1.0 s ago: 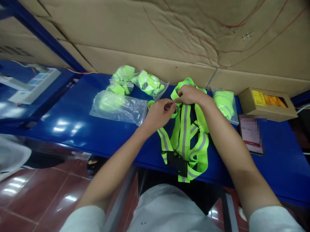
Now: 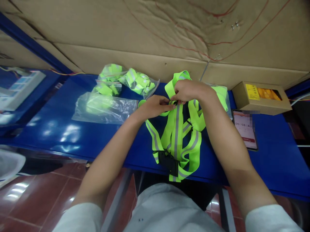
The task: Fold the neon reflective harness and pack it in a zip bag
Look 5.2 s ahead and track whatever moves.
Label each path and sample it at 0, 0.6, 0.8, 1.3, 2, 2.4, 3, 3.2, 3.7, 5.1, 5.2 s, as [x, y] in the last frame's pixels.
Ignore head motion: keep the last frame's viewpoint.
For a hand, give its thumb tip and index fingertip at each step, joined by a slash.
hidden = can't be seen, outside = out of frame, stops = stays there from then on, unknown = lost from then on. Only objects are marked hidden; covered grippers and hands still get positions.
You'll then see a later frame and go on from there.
neon reflective harness: [177, 126] [177, 125] [178, 125] [177, 122] [178, 123] [177, 130] [181, 131] [181, 132] [183, 135] [181, 127] [181, 127]
left hand: [176, 107]/[171, 108] [161, 106]/[157, 110] [166, 106]/[163, 109] [152, 120]/[147, 124] [162, 162]/[168, 158] [160, 173]/[166, 174] [177, 181]/[188, 173] [184, 181]/[193, 171] [188, 181]/[198, 172] [192, 185]/[198, 175] [180, 169]/[183, 156]
right hand: [173, 100]/[178, 104] [174, 99]/[176, 102] [175, 97]/[177, 101] [176, 96]/[177, 96] [213, 133]/[203, 130] [191, 114]/[187, 105] [177, 95]/[174, 93] [172, 92]/[170, 93] [168, 104]/[164, 109] [186, 96]/[175, 96] [205, 115]/[197, 113]

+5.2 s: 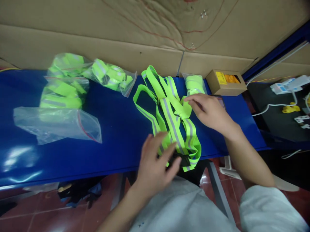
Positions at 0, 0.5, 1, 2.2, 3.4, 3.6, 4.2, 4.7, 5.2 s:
neon reflective harness: [170, 117] [169, 117] [165, 114] [166, 116] [161, 112] [158, 113] [157, 116] [165, 113] [167, 113]
left hand: [176, 155]/[177, 142] [168, 95]/[160, 87] [151, 83]/[145, 76] [169, 161]/[174, 150] [168, 148]/[169, 140] [164, 137]/[166, 133] [153, 127]/[145, 112] [162, 106]/[157, 92] [159, 109]/[161, 108]
right hand: [189, 102]/[182, 101] [171, 100]/[174, 93] [173, 102]/[173, 93] [186, 164]/[179, 154] [180, 145]/[178, 136] [179, 135]/[178, 131] [175, 128]/[172, 127] [176, 130]/[173, 127] [170, 149]/[167, 128]

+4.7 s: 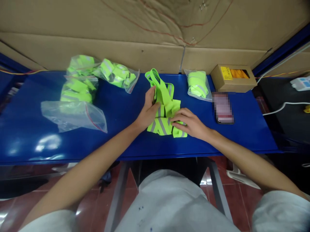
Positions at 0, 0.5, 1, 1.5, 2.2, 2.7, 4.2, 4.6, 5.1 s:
neon reflective harness: [164, 110] [166, 109] [167, 103] [169, 106] [168, 104] [172, 105] [170, 99] [173, 103] [170, 107]
left hand: [161, 102]/[157, 88] [158, 105]/[160, 104] [160, 104]/[163, 106] [166, 100]/[167, 103] [167, 100]/[165, 104] [173, 107]/[162, 107] [173, 104]/[164, 103] [171, 105]/[167, 95] [172, 117]/[171, 100]
right hand: [173, 126]/[170, 122] [166, 144]/[165, 124] [169, 122]/[162, 117] [171, 106]/[171, 105] [171, 120]/[168, 111] [174, 102]/[177, 108] [176, 102]/[171, 94] [173, 103]/[170, 101] [170, 101]/[168, 96]

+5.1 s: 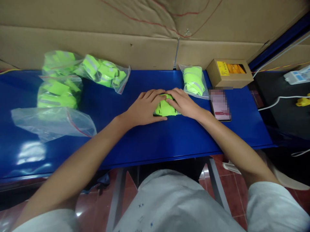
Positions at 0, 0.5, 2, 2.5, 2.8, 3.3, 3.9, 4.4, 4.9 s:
neon reflective harness: [166, 106] [165, 106] [165, 110] [160, 108] [157, 115] [174, 111] [174, 104] [170, 103] [171, 99]
clear zip bag with red seal: [54, 123] [54, 123] [54, 123] [55, 123] [64, 116] [142, 81] [143, 92] [129, 86] [150, 87]
left hand: [168, 118]/[167, 98] [166, 119]/[166, 97] [171, 118]/[167, 88] [86, 124]/[42, 121] [85, 127]/[84, 128] [158, 103]/[158, 104] [175, 106]/[174, 104] [154, 101]/[145, 90] [176, 95]/[173, 93]
right hand: [166, 100]/[164, 95] [169, 119]/[158, 109] [166, 112]/[156, 107] [163, 112]/[160, 105] [159, 121]/[156, 110] [167, 109]/[166, 102] [170, 103]/[170, 99] [170, 102]/[167, 96] [172, 98]/[172, 96]

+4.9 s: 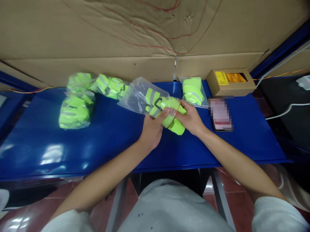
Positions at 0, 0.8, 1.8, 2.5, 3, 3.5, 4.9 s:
neon reflective harness: [166, 111] [159, 108] [153, 94] [151, 102] [151, 104] [153, 104] [146, 90]
clear zip bag with red seal: [148, 100] [148, 102] [148, 94] [150, 103] [151, 105] [154, 106] [146, 93]
left hand: [169, 108]/[168, 104] [163, 109]/[163, 101] [164, 109]/[164, 101] [161, 106]/[165, 105] [163, 108]/[167, 107] [166, 110]/[169, 111] [161, 107]/[163, 103]
right hand: [166, 110]/[168, 107] [167, 120]/[161, 107] [163, 115]/[165, 100] [156, 120]/[157, 103] [159, 119]/[157, 108] [165, 116]/[165, 109] [170, 104]/[176, 108]

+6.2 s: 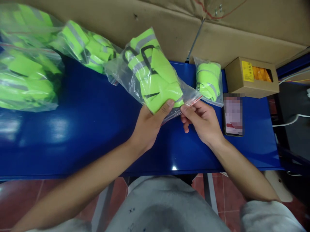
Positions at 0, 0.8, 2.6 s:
neon reflective harness: [154, 72] [154, 73] [147, 68]
clear zip bag with red seal: [151, 77] [152, 78] [146, 73]
left hand: [178, 100]/[176, 99] [180, 103]/[179, 109] unknown
right hand: [179, 107]/[181, 112] [169, 118]/[172, 119] [163, 125]/[167, 125]

